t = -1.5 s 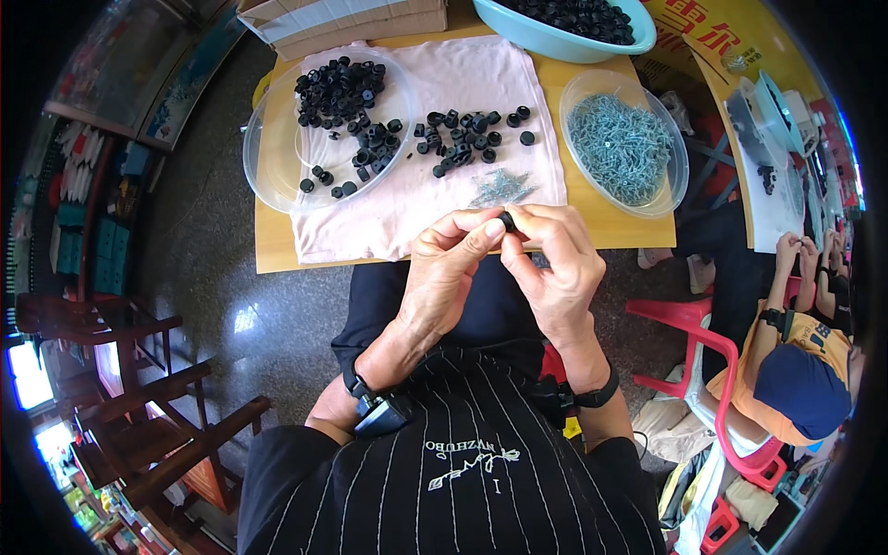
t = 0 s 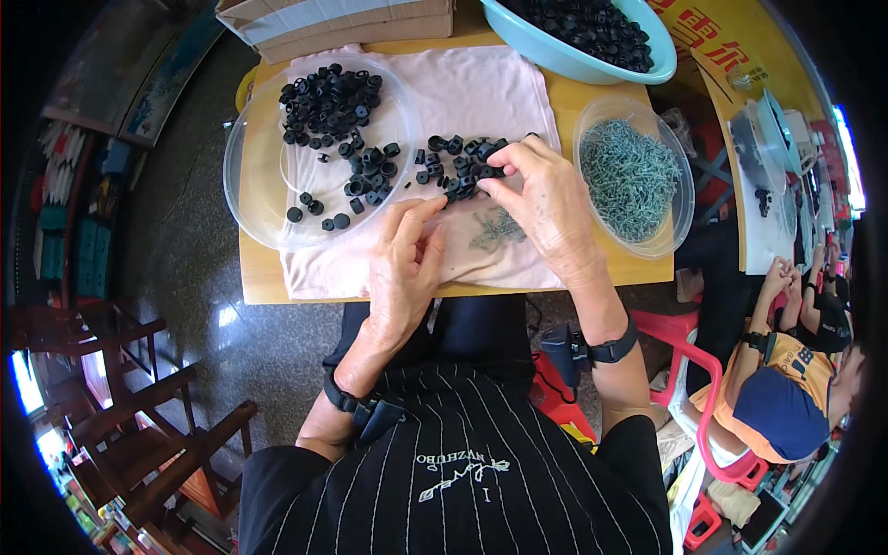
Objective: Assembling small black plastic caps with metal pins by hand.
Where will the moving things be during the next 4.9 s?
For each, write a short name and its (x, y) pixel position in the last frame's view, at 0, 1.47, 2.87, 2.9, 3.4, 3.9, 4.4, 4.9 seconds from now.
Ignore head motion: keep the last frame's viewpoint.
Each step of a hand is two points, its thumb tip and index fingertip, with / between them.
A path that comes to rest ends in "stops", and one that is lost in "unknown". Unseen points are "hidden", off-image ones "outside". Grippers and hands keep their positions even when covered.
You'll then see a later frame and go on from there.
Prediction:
black plastic insert disc: hidden (529, 259) (636, 198) (626, 204) (528, 245) (506, 259) (501, 275) (499, 270)
metal pin: hidden hidden hidden hidden (500, 247) (496, 265) stops
left hand: (439, 230)/(441, 202) (444, 240)/(447, 217) (458, 232)/(459, 226) (458, 232)/(457, 223) (487, 256)/(486, 241) (480, 275)/(483, 262) (480, 286)/(482, 273) (481, 287)/(482, 267)
right hand: (490, 183)/(500, 166) (527, 267)/(532, 252) (654, 209)/(640, 180) (643, 216)/(629, 187) (543, 257)/(528, 228) (515, 271)/(511, 246) (507, 289)/(502, 266) (503, 286)/(498, 264)

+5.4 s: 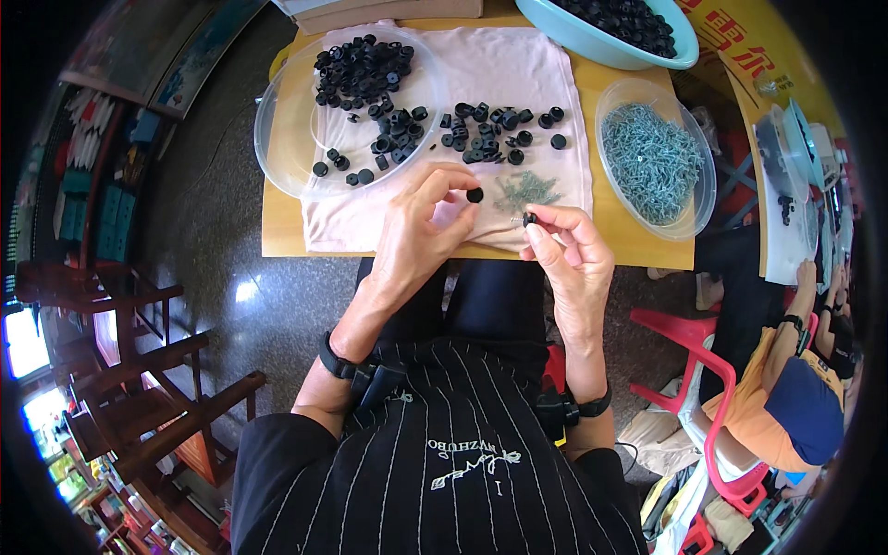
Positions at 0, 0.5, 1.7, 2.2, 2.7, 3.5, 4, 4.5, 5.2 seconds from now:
black plastic insert disc: (530, 218) (551, 232) (556, 232) (536, 230) (532, 229) (539, 227) stops
black plastic cap: (475, 194) (520, 234) (522, 229) (524, 232) (522, 229) (528, 227) stops
metal pin: (527, 218) (538, 232) (542, 233) hidden hidden hidden hidden hidden hidden
left hand: (471, 205)/(471, 182) (506, 248)/(516, 213) (507, 245)/(511, 211) (506, 247)/(511, 217) (503, 243)/(505, 212) (507, 241)/(512, 212) stops
right hand: (532, 234)/(532, 212) (559, 245)/(556, 217) (569, 240)/(559, 222) (544, 240)/(546, 229) (534, 248)/(543, 218) (546, 245)/(551, 218) (548, 242)/(550, 218) (547, 246)/(551, 220) (548, 248)/(551, 225)

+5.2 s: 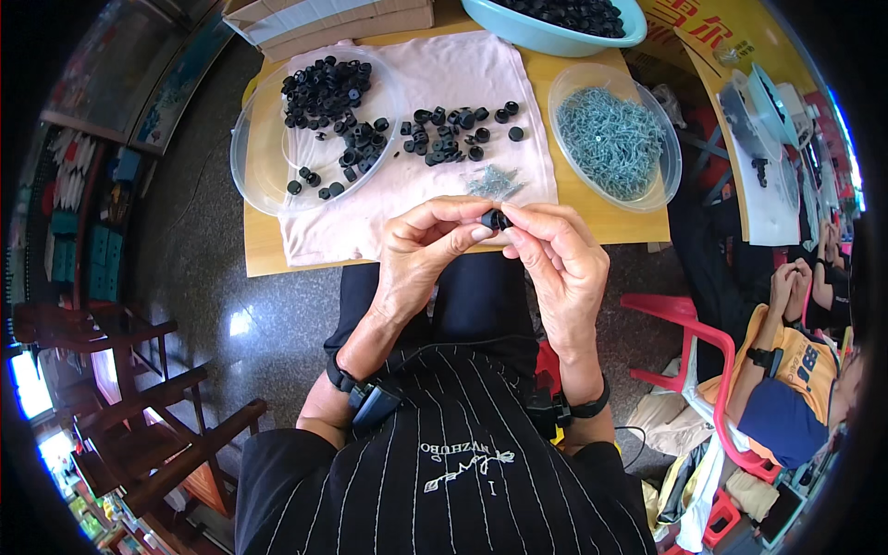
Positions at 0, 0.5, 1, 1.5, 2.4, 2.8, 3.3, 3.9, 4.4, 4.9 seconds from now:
black plastic insert disc: (504, 219) (506, 218) (504, 212) (502, 216) (505, 216) (552, 122) hidden hidden hidden hidden
black plastic cap: (493, 219) (497, 221) (497, 217) (497, 222) (501, 219) (549, 123) hidden hidden hidden hidden
left hand: (478, 235)/(481, 207) (479, 238)/(485, 212) (486, 232)/(487, 210) (485, 238)/(486, 220) (489, 235)/(488, 216) (463, 201)/(457, 177) (453, 196)/(453, 184) (453, 195)/(453, 185) (454, 195)/(451, 185) (450, 209)/(447, 187)
right hand: (514, 235)/(513, 212) (517, 230)/(512, 210) (511, 223)/(508, 201) (503, 237)/(504, 204) (500, 234)/(506, 210) (543, 137)/(555, 116) (584, 17)/(605, 1) (472, 142)/(479, 137) (480, 150)/(488, 145) (486, 203)/(487, 191)

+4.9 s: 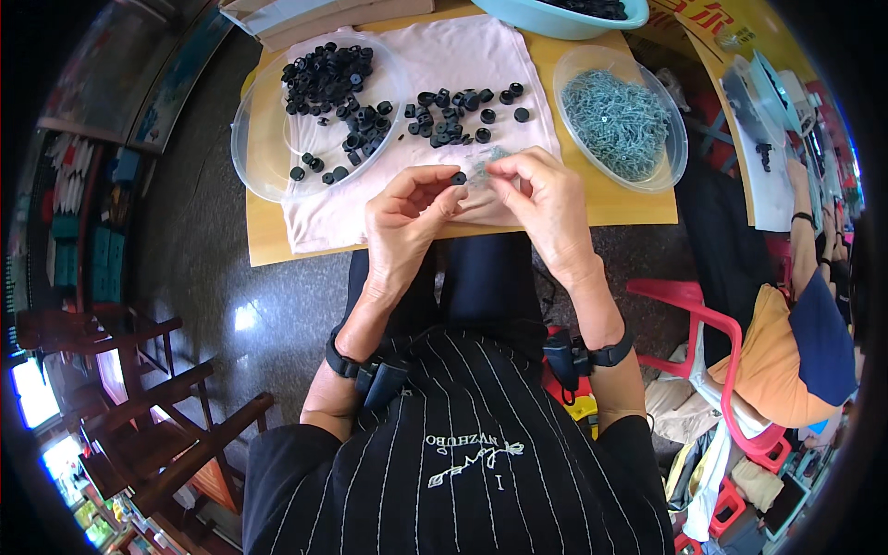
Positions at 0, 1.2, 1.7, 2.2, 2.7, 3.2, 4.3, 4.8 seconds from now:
black plastic insert disc: (459, 178) hidden (457, 191) (458, 192) (461, 189) (461, 177) (550, 159) (548, 181)
black plastic cap: (483, 135) (483, 135) (483, 135) (483, 135) (483, 135) (483, 135) (506, 145) (520, 182)
metal pin: hidden hidden hidden hidden hidden (462, 175) (538, 158) (544, 181)
left hand: (456, 192)/(453, 170) (453, 197)/(461, 180) (438, 196)/(435, 190) (447, 201)/(446, 194) (452, 195)/(455, 188) (447, 180)/(449, 175) (505, 161)/(500, 135) (520, 201)/(513, 164)
right hand: (493, 185)/(493, 173) (479, 191)/(481, 183) (468, 204)/(470, 187) (466, 204)/(469, 184) (467, 200)/(470, 186) (470, 193)/(474, 172) (561, 170)/(550, 151) (553, 195)/(551, 169)

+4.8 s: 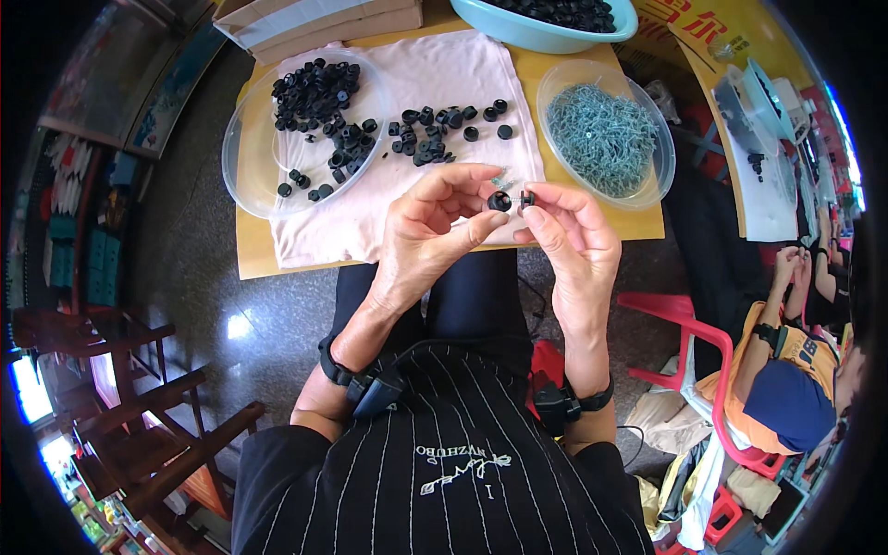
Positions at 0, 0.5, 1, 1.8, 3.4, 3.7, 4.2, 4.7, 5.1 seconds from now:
black plastic insert disc: (527, 200) (525, 211) (538, 204) (519, 210) (511, 209) (507, 205) outside hidden hidden
black plastic cap: (499, 201) (503, 213) (507, 212) (505, 212) (507, 213) (505, 207) outside hidden hidden
left hand: (500, 220)/(494, 182) (495, 235)/(493, 202) (498, 231)/(498, 196) (491, 231)/(492, 200) (495, 231)/(495, 213) (496, 225)/(494, 206) (454, 173)/(453, 157) (449, 173)/(449, 162) (447, 175)/(444, 155)
right hand: (532, 214)/(531, 187) (532, 224)/(530, 198) (550, 216)/(540, 193) (523, 226)/(527, 203) (516, 226)/(520, 199) (513, 222)/(517, 195) (565, 11)/(580, 2) (522, 117)/(528, 104) (491, 188)/(493, 179)

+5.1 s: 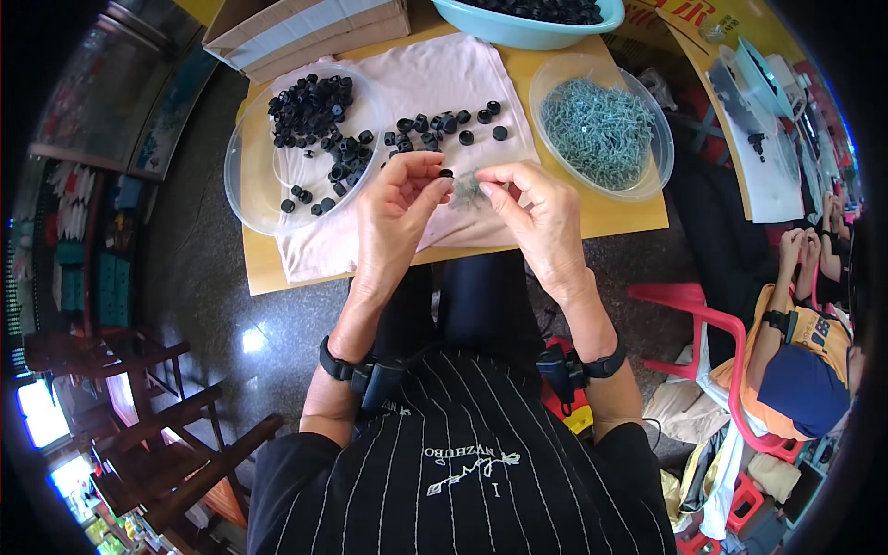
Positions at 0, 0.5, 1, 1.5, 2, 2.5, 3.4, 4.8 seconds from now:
black plastic insert disc: (445, 173) (462, 216) (501, 214) (495, 219) (506, 214) (502, 228) (476, 222) (487, 186)
left hand: (445, 180)/(441, 161) (453, 214)/(453, 181) (441, 197)/(446, 182) (440, 197)/(438, 191) (484, 225)/(478, 218) (483, 241)/(481, 235) (459, 234)/(458, 226) (433, 215)/(432, 212)
right hand: (490, 190)/(491, 181) (477, 219)/(467, 205) (502, 224)/(507, 205) (501, 232)/(503, 213) (521, 220)/(506, 208) (511, 233)/(501, 221) (490, 233)/(478, 215) (488, 198)/(487, 185)

